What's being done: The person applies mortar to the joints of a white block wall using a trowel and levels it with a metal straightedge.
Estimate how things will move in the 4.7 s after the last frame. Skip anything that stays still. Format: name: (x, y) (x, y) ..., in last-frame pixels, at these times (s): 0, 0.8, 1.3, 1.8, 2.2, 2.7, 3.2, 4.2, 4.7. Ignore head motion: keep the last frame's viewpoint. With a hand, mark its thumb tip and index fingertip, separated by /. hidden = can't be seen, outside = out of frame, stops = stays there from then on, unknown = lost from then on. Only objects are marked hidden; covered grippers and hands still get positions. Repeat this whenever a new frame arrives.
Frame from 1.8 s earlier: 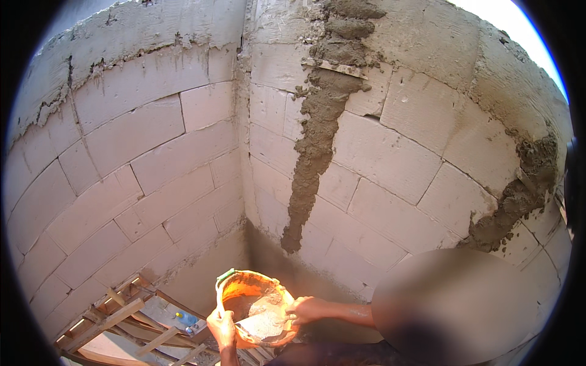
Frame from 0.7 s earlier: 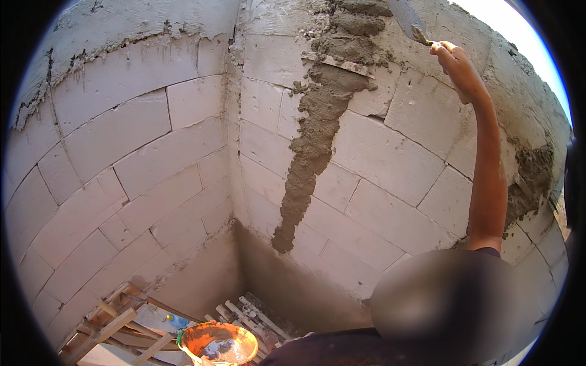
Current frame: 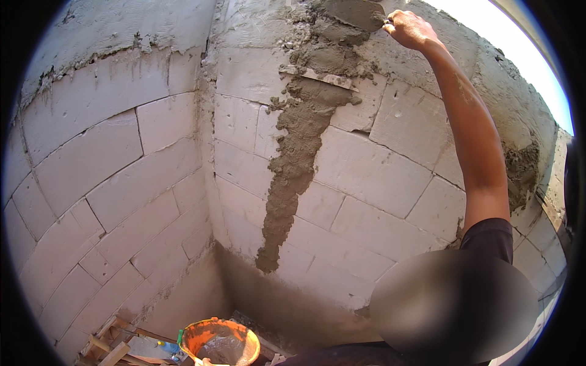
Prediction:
mortar-stained orange bucket with green grip: (220, 343) (223, 324) (231, 319) (235, 316) (260, 313) (324, 321) (334, 324) (281, 312) (328, 327)
steel trowel with wooden handle: (359, 13) (331, 79) (374, 3) (315, 144) (283, 317) (331, 325) (402, 313) (358, 275) (335, 337)
left hand: (203, 359)/(200, 358) (204, 332)/(201, 330) (211, 322)/(209, 323) (217, 318)/(215, 322) (247, 309)/(243, 313) (303, 303)/(303, 304) (311, 310)/(313, 311) (261, 299)/(264, 297) (317, 303)/(319, 305)
right hand: (386, 24)/(394, 20) (356, 95)/(368, 96) (385, 9)/(395, 14) (331, 169)/(342, 170) (296, 329)/(297, 326) (334, 345)/(334, 344) (393, 338)/(389, 339) (351, 302)/(354, 301) (327, 356)/(328, 355)

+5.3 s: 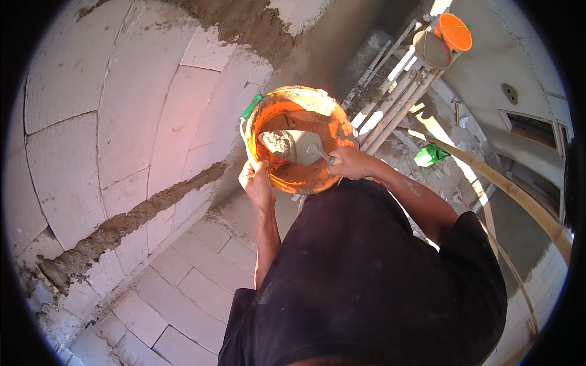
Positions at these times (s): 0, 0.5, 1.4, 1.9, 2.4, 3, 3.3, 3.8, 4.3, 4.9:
mortar-stained orange bucket with green grip: (299, 140) (278, 158) (276, 157) (293, 133) (297, 137) (321, 110) (360, 100) (395, 106) stops
steel trowel with wooden handle: (297, 147) (373, 88) (327, 56) (291, 58) (282, 74) (335, 109) (375, 102) (409, 112) stops
long hollow metal straightedge: hidden hidden hidden hidden hidden hidden hidden hidden (368, 162) (388, 160)
left hand: (264, 161)/(264, 157) (257, 191)/(254, 186) (261, 188)/(262, 185) (283, 155)/(283, 154) (287, 154)/(285, 152) (303, 118)/(303, 117) (336, 90)/(338, 90) (380, 104)/(379, 103) (350, 99)/(346, 103) (345, 117)/(342, 112)
right hand: (330, 170)/(335, 166) (362, 128)/(362, 123) (326, 79)/(330, 80) (291, 72)/(294, 74) (267, 62)/(265, 70) (344, 113)/(350, 111) (384, 105)/(386, 99) (399, 164)/(396, 166) (369, 168)/(365, 173) (395, 161)/(391, 158)

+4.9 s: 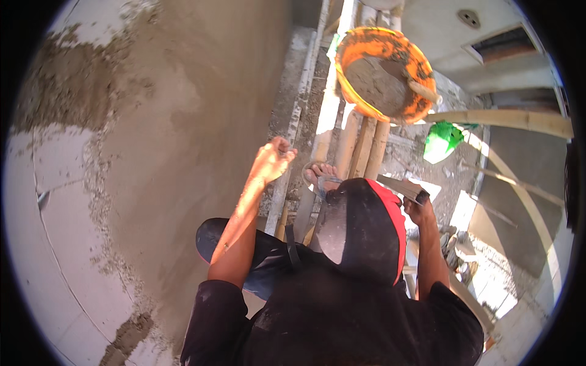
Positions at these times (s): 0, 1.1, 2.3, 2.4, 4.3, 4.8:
long hollow metal straightedge: (401, 188) hidden (250, 231) (163, 182) (178, 84) (174, 74)
right hand: (415, 184)/(405, 181) (389, 150)/(410, 85) unknown

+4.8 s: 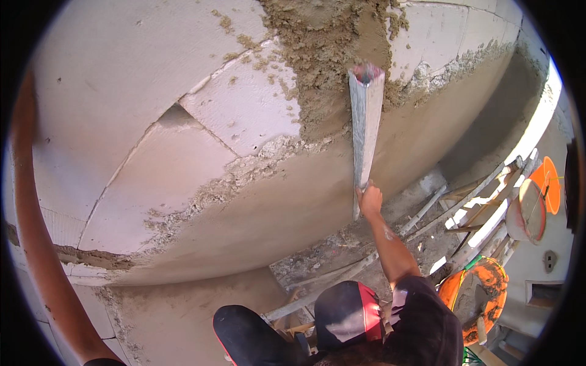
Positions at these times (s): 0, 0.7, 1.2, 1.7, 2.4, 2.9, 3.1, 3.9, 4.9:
long hollow metal straightedge: (364, 137) (370, 26) outside hidden outside hidden hidden hidden hidden
right hand: (356, 188)/(366, 185) (369, 120)/(388, 115) outside unknown

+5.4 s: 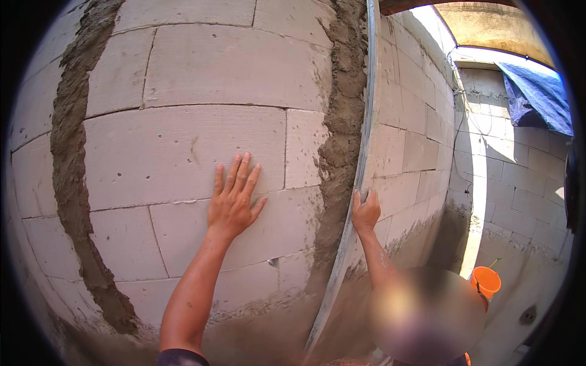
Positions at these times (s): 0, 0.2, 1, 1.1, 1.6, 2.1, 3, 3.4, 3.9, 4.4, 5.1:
long hollow metal straightedge: (364, 160) (354, 160) (354, 165) (355, 163) (357, 160) (355, 153) (346, 206) (346, 150) (368, 145) (352, 150) (342, 269)
right hand: (354, 193)/(366, 191) (345, 201)/(356, 197) (342, 229)/(354, 224) (342, 231)/(353, 226) (348, 214)/(360, 209) (346, 200)/(359, 197) (343, 166)/(356, 166) (345, 161)/(357, 160) (358, 152)/(370, 152) (353, 151)/(365, 152) (359, 148)/(369, 150)

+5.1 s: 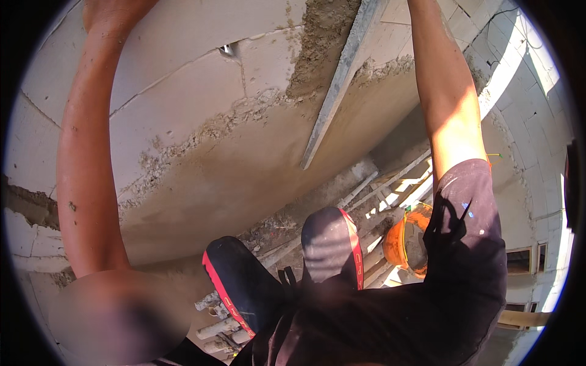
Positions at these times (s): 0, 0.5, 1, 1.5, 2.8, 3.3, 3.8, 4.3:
long hollow metal straightedge: (346, 69) outside hidden hidden (322, 10) (242, 142) (276, 220) (264, 207)

